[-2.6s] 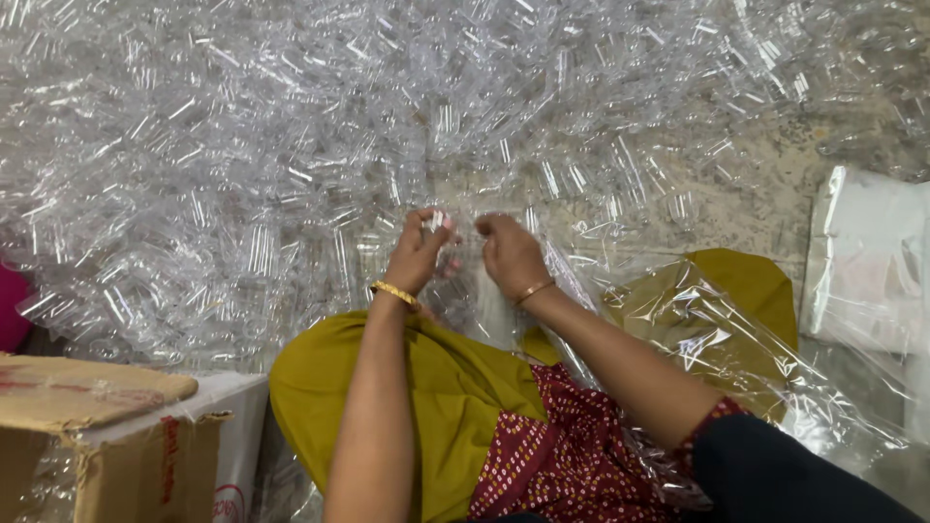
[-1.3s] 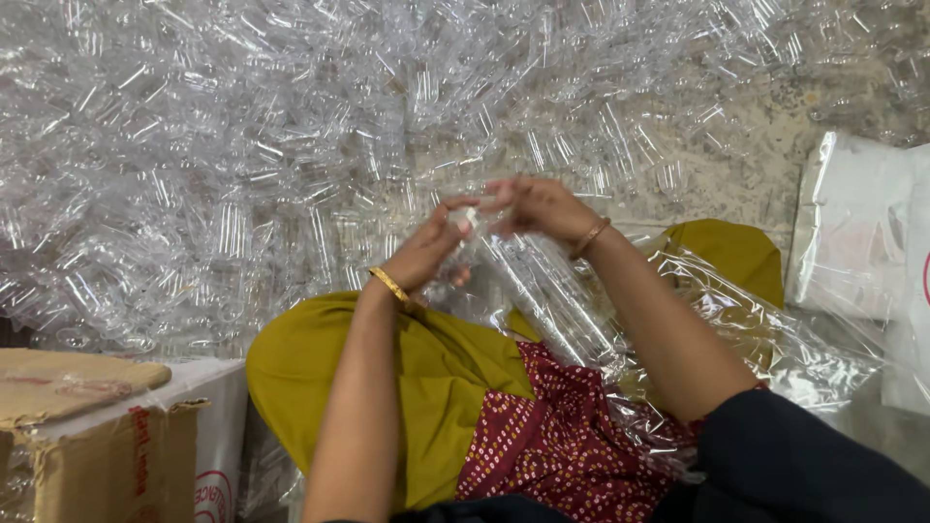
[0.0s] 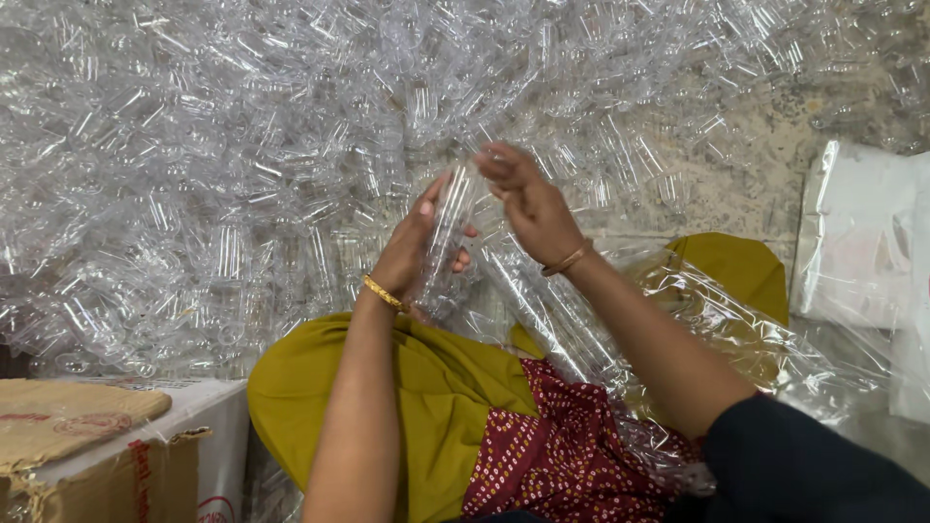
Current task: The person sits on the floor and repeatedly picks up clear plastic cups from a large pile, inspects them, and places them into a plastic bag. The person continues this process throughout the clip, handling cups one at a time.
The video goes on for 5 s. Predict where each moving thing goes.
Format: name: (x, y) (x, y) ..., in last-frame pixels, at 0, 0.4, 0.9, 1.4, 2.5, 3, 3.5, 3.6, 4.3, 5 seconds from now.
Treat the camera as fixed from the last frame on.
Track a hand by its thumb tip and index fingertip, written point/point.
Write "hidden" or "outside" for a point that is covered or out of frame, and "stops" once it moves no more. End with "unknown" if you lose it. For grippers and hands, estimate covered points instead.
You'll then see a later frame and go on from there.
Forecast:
stack of clear plastic cups: (448, 232) (445, 234) (453, 230) (407, 257) (473, 284) (469, 300) (467, 311) (470, 313) (491, 260) (542, 226)
left hand: (426, 201)/(450, 176) (429, 216)/(429, 174) (465, 277)/(438, 206) (420, 276)/(396, 226) (431, 325)/(430, 283) (417, 351)/(420, 311) (413, 360)/(414, 321) (414, 361)/(416, 323) (453, 324)/(442, 285) (489, 297)/(486, 255)
right hand: (507, 195)/(487, 151) (464, 286)/(475, 228) (480, 275)/(479, 248) (495, 285)/(500, 270) (561, 236)/(565, 219) (544, 275)/(532, 265) (549, 307)/(557, 287) (557, 295)/(562, 276) (534, 248)/(530, 240) (587, 216)/(600, 164)

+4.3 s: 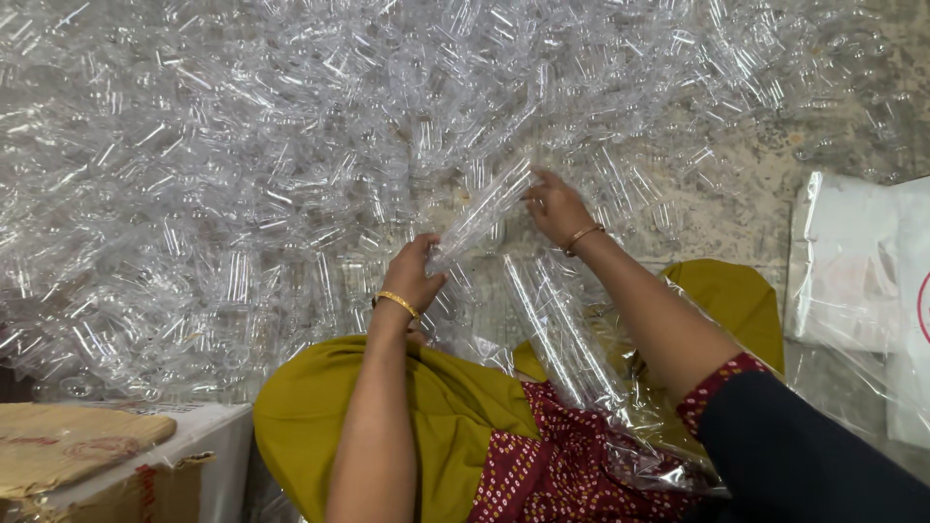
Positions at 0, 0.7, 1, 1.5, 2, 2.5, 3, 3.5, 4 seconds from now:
stack of clear plastic cups: (484, 212) (532, 171) (528, 147) (411, 55) (445, 84) (458, 76) (460, 78) outside outside
left hand: (446, 276)/(436, 238) (482, 245)/(479, 208) (475, 223)/(475, 186) (433, 118)/(425, 82) (446, 111)/(429, 84) (456, 110)/(451, 81) (456, 89)/(447, 64) (395, 0)/outside (434, 41)/outside
right hand: (526, 200)/(522, 193) (575, 151)/(586, 107) (580, 103)/(585, 84) (490, 189)/(483, 149) (462, 152)/(462, 132) outside outside (459, 94)/(455, 69) (466, 38)/(460, 25)

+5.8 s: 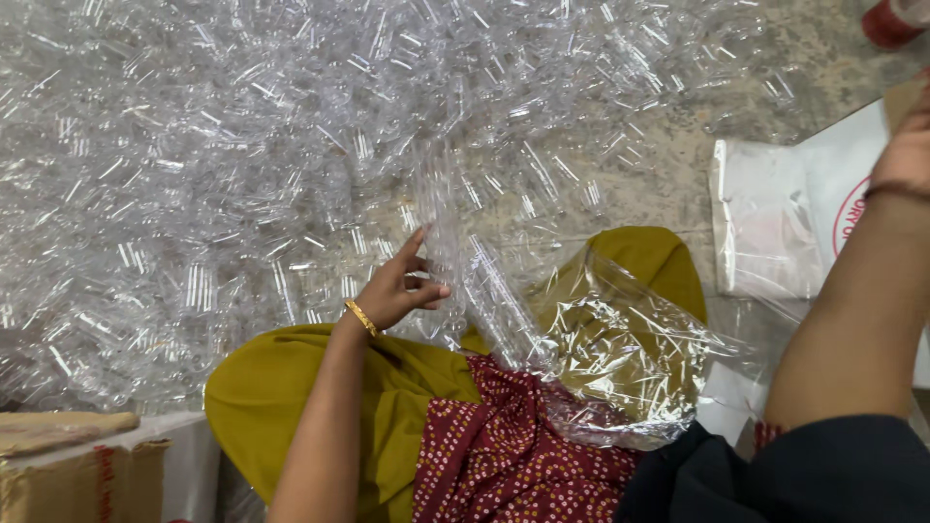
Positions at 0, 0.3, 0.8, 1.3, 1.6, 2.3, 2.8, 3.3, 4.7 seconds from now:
stack of clear plastic cups: (440, 221) (472, 180) (407, 149) (448, 150) (461, 156) (467, 177) (450, 164) (407, 123) (417, 161)
left hand: (445, 292)/(425, 226) (485, 253)/(452, 185) (474, 238)/(465, 215) (472, 241)/(437, 220) (466, 248)/(433, 218) (433, 254)/(412, 218) (442, 237)/(420, 204) (423, 222)/(399, 177) (403, 215)/(423, 187)
right hand: outside (541, 256)/(561, 213) (491, 254)/(486, 223) (473, 250)/(459, 209) (472, 238)/(467, 198) (495, 194)/(510, 133) (541, 143)/(541, 137) (484, 233)/(502, 181) (474, 266)/(460, 249)

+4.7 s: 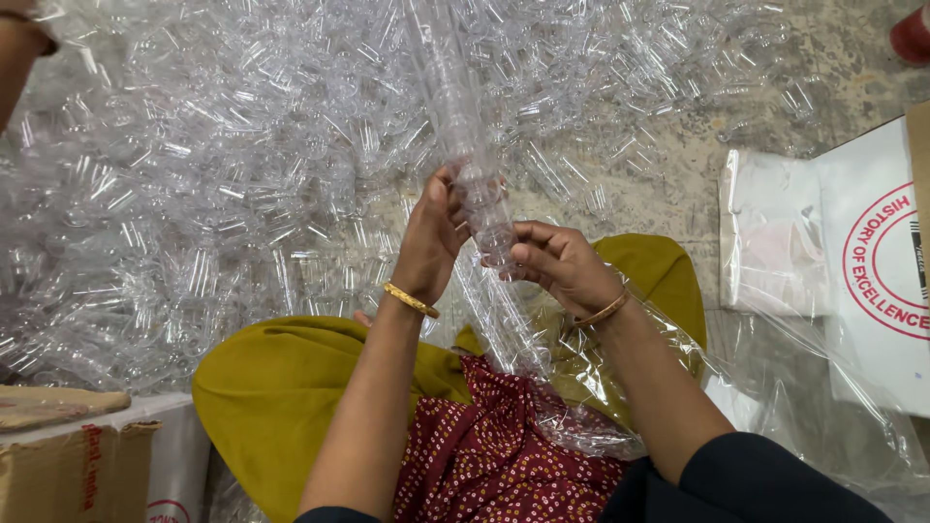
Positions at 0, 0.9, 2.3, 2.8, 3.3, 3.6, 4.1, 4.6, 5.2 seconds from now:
stack of clear plastic cups: (462, 134) (492, 166) (517, 158) (536, 154) (515, 141) (520, 157) (545, 200) (512, 144) (544, 154)
left hand: (445, 192)/(465, 164) (476, 209)/(483, 180) (518, 275)/(507, 224) (512, 271)/(509, 267) (529, 248)/(508, 207) (511, 258)/(489, 216) (504, 289)/(492, 245) (509, 248)/(495, 212) (510, 256)/(509, 242)
right hand: (517, 252)/(499, 235) (530, 295)/(526, 251) (547, 273)/(544, 214) (537, 264)/(544, 223) (536, 278)/(534, 236) (600, 220)/(613, 180) (610, 168)/(604, 146) (521, 262)/(523, 215) (527, 254)/(549, 197)

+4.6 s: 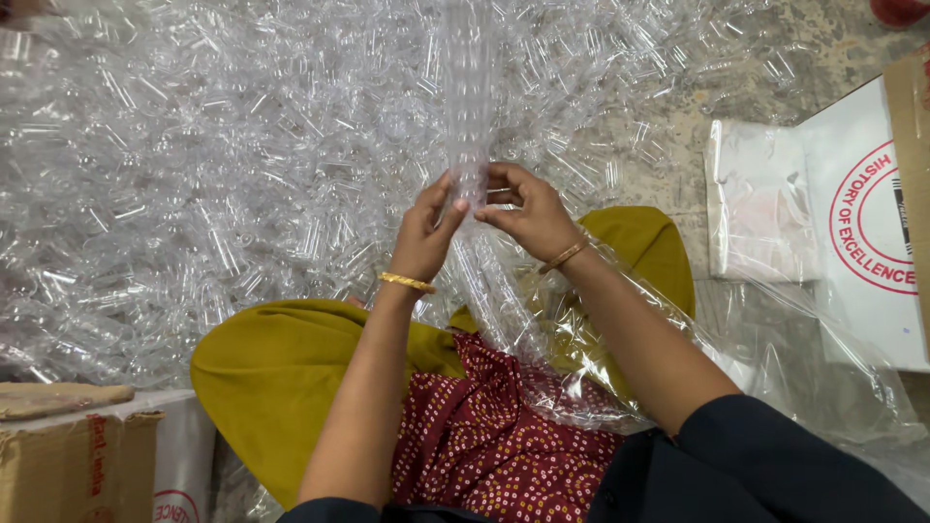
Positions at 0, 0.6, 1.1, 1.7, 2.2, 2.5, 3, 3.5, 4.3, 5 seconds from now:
stack of clear plastic cups: (468, 105) (501, 114) (494, 118) (556, 137) (750, 332) (715, 409) (558, 300) (529, 249) hidden hidden
clear plastic bag: (599, 331) (599, 331) (599, 331) (602, 313) (644, 328) (658, 336) (652, 326) (625, 292) (587, 303) (587, 303)
clear plastic cup: hidden hidden hidden hidden hidden hidden hidden hidden (358, 196) (438, 186)
left hand: (465, 208)/(452, 173) (470, 218)/(470, 205) (462, 212)/(462, 224) (647, 434)/(655, 396) (626, 311)/(670, 327) (688, 369)/(750, 339) (793, 420)/(833, 364) (348, 169)/(329, 145) (362, 189)/(360, 179) (446, 224)/(429, 171)
right hand: (477, 220)/(479, 172) (482, 210)/(502, 150) (504, 236)/(516, 176) (572, 250)/(602, 203) (748, 403)/(774, 362) (736, 464)/(748, 421) (608, 338)/(602, 304) (768, 265)/(765, 262) (352, 116)/(327, 103) (456, 177)/(446, 173)

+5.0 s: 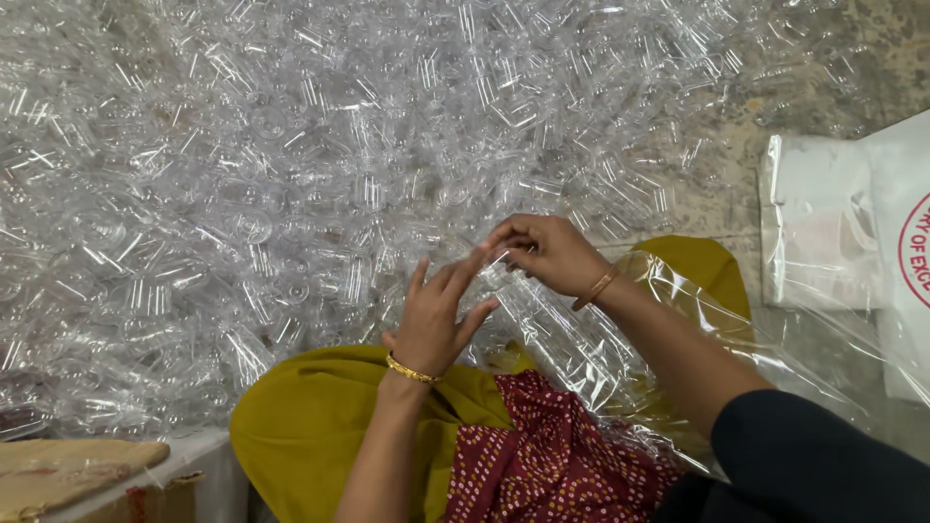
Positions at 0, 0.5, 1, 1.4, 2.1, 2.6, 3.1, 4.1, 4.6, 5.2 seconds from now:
clear plastic cup: (482, 259) (528, 291) hidden hidden hidden hidden hidden hidden hidden hidden
clear plastic cup: hidden hidden hidden (395, 268) (435, 278) (468, 281) (488, 291) (516, 289) (519, 293) (493, 314)
clear plastic cup: hidden hidden hidden (511, 257) (521, 266) (542, 296) (568, 316) hidden hidden hidden
left hand: (493, 305)/(473, 244) (516, 296)/(499, 256) (394, 290)/(387, 268) (416, 289)/(401, 256) (429, 283)/(422, 254) (458, 281)/(426, 227) (464, 285)/(460, 230) (491, 282)/(495, 229) (511, 289)/(496, 245) (475, 313)/(475, 268)
right hand: (504, 247)/(491, 240) (550, 308)/(563, 241) unknown

